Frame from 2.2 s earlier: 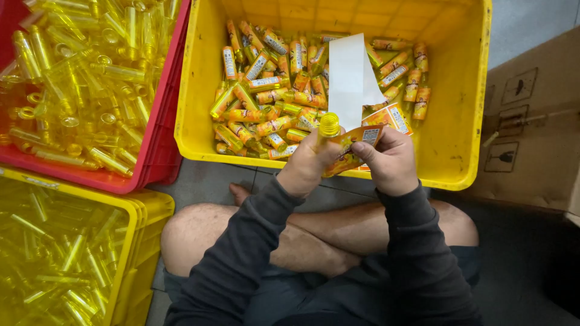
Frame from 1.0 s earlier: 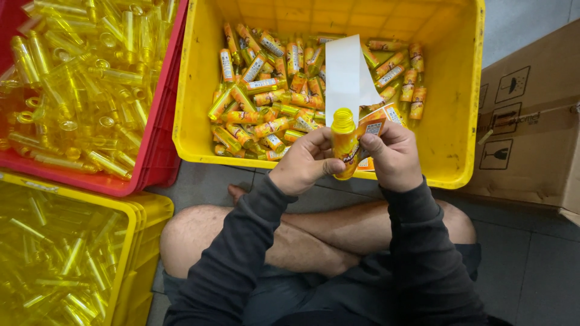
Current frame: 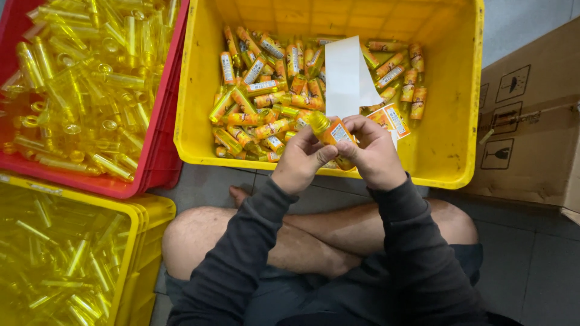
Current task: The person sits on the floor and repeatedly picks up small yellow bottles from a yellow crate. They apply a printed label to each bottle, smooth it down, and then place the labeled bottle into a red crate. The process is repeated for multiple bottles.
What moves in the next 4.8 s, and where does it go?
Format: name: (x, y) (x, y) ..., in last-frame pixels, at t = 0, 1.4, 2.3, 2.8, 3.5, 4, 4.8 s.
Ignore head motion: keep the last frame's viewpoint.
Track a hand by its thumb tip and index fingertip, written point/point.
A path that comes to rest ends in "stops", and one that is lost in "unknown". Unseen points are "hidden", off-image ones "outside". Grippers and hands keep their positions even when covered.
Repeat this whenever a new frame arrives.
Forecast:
small yellow plastic bottle: (330, 134) (315, 117) hidden hidden hidden hidden hidden
orange printed label: (338, 138) (319, 121) hidden hidden hidden hidden hidden
white label backing strip: (347, 86) (347, 86) (362, 90) (367, 110) (347, 85) (346, 94) (359, 89)
orange printed label: hidden hidden hidden hidden (351, 109) (357, 127) (306, 145)
left hand: (335, 149)/(335, 125) (322, 125)/(298, 110) (349, 160)/(340, 142) (358, 163)/(356, 154) (345, 139)/(345, 135) (346, 150)/(349, 140) (283, 134)/(279, 115)
right hand: (335, 144)/(345, 133) (331, 127)/(332, 122) (380, 137)/(376, 113) (380, 127)/(379, 94) (342, 136)/(347, 124) (347, 134)/(350, 129) (313, 166)/(320, 154)

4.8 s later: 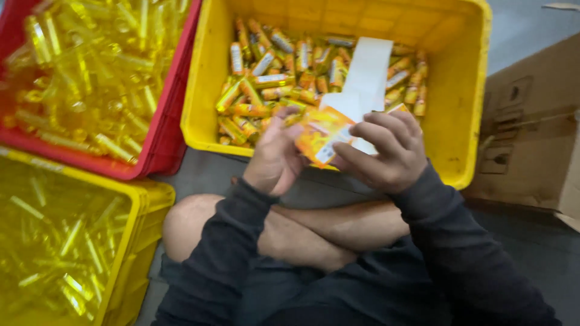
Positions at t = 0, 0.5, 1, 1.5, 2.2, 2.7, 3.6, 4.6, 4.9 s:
small yellow plastic bottle: hidden hidden hidden (113, 112) (345, 111) (383, 114) (362, 111) (361, 116) (363, 117)
orange printed label: (324, 136) (188, 118) (131, 117) (143, 106) (396, 129) (421, 134) (401, 134) (393, 136) (392, 135)
left hand: (299, 126)/(296, 108) (166, 132)/(138, 119) (121, 123)/(117, 120) (125, 122)/(99, 113) (336, 125)/(343, 99) (381, 128)/(374, 102) (356, 119)/(359, 98) (352, 121)/(356, 101) (349, 123)/(355, 103)
right hand: (329, 157)/(337, 145) (188, 128)/(203, 141) (138, 115)/(138, 122) (154, 106)/(152, 109) (407, 126)/(403, 122) (436, 127)/(430, 123) (414, 126)/(407, 121) (402, 127)/(397, 124) (399, 127)/(397, 125)

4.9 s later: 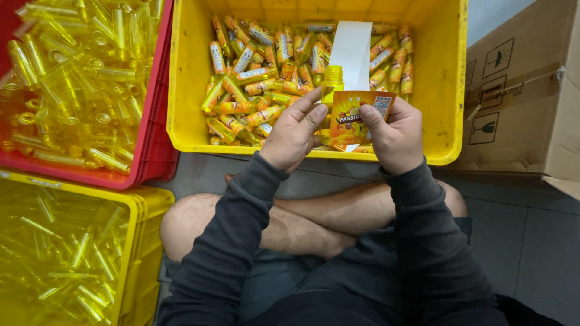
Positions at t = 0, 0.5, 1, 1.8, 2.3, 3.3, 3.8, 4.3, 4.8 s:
small yellow plastic bottle: (333, 101) (333, 101) (336, 102) (337, 102) (333, 107) (347, 118) (348, 115) (337, 105) (327, 112)
orange printed label: (361, 117) (358, 118) (359, 117) (358, 117) (356, 120) (358, 125) (353, 124) (342, 112) (333, 118)
left hand: (318, 109)/(324, 87) (319, 109)/(326, 87) (323, 111)/(329, 89) (335, 123)/(334, 89) (335, 104)/(341, 90) (341, 141)/(346, 113) (339, 136)/(350, 110) (345, 125)/(343, 99) (330, 116)/(331, 96)
right hand: (366, 108)/(366, 106) (365, 109)/(363, 103) (365, 109)/(363, 105) (368, 108)/(365, 105) (374, 108)/(367, 107) (384, 101)/(378, 111) (375, 103)/(366, 112) (353, 103)/(357, 113) (327, 122)/(345, 100)

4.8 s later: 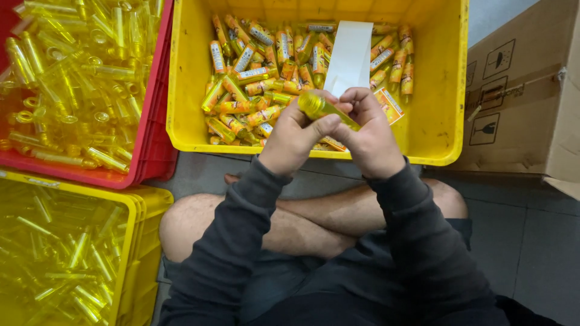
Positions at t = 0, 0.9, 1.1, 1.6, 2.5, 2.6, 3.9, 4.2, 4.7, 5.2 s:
white label backing strip: (349, 66) (344, 73) (339, 72) (337, 82) (332, 96) (337, 95) (353, 70) stops
small yellow plastic bottle: (328, 112) (224, 97) stops
orange printed label: (333, 118) (223, 97) stops
small yellow plastic bottle: hidden hidden hidden hidden hidden hidden hidden hidden (136, 104) (329, 109)
orange printed label: hidden hidden hidden (351, 90) (369, 111) (426, 72) (87, 105) (98, 107) (198, 100) (373, 119)
left hand: (332, 116)/(332, 97) (314, 126)/(294, 92) (327, 138)/(311, 100) (335, 136)/(333, 129) (322, 138)/(329, 126) (298, 130)/(293, 103) (100, 136)/(96, 136) (106, 132)/(100, 133) (150, 136)/(130, 97) (321, 116)/(327, 95)
right hand: (329, 122)/(346, 100) (349, 110)/(359, 80) (357, 105)/(362, 76) (387, 85)/(407, 61) (383, 100)/(377, 100) (454, 78)/(450, 79) (98, 101)/(96, 99) (101, 104)/(99, 102) (202, 111)/(206, 99) (380, 116)/(383, 105)

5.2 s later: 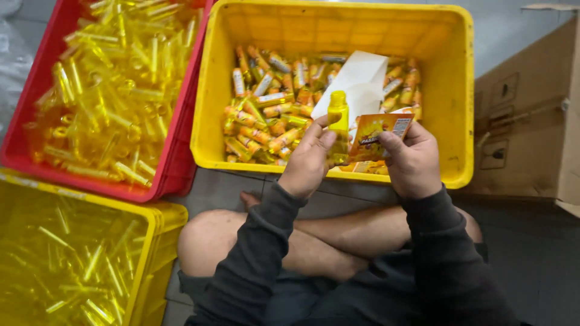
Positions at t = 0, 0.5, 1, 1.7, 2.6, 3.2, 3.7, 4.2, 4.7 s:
small yellow plastic bottle: (338, 127) (350, 127) (340, 128) (345, 129) (346, 129) (350, 133) (349, 135) (346, 140) (359, 147)
orange printed label: (379, 137) (381, 137) (368, 140) (369, 141) (369, 142) (370, 144) (368, 145) (363, 150) (367, 152)
left hand: (330, 132)/(336, 114) (343, 130)/(354, 113) (331, 124)/(353, 110) (334, 125)/(359, 111) (335, 127)/(361, 112) (340, 139)/(365, 123) (355, 146)/(368, 131) (346, 145)/(357, 123) (362, 172)/(361, 138)
right hand: (385, 134)/(388, 124) (386, 135)/(388, 128) (372, 135)/(374, 129) (374, 136)/(375, 128) (374, 138)/(376, 128) (373, 141)/(375, 131) (374, 142)/(375, 133) (377, 141)/(374, 140) (383, 140)/(377, 142)

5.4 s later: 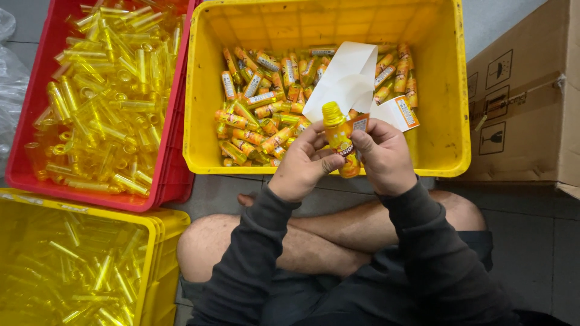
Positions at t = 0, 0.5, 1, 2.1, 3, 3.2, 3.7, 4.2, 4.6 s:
white label backing strip: (348, 83) (348, 83) (348, 83) (345, 89) (338, 89) (341, 86) (341, 95) (347, 101) (324, 94)
small yellow plastic bottle: (340, 139) (334, 141) (325, 143) (275, 103) stops
orange printed label: (346, 143) (338, 145) (331, 147) (274, 105) stops
orange printed label: hidden hidden hidden hidden (363, 115) (350, 117) (346, 134) (422, 109) (296, 144)
left hand: (342, 161)/(338, 124) (348, 169)/(343, 134) (330, 159)/(334, 128) (319, 146)/(318, 123) (343, 160)/(336, 146) (337, 153)/(336, 141) (338, 155)/(344, 148) (332, 156)/(336, 137) (262, 140)/(273, 125)
right hand: (357, 133)/(353, 136) (337, 147)/(345, 137) (322, 158)/(337, 133) (374, 149)/(367, 130) (369, 125)/(372, 97) (360, 134)/(370, 85) (343, 147)/(344, 142) (450, 99)/(442, 100) (310, 164)/(306, 164)

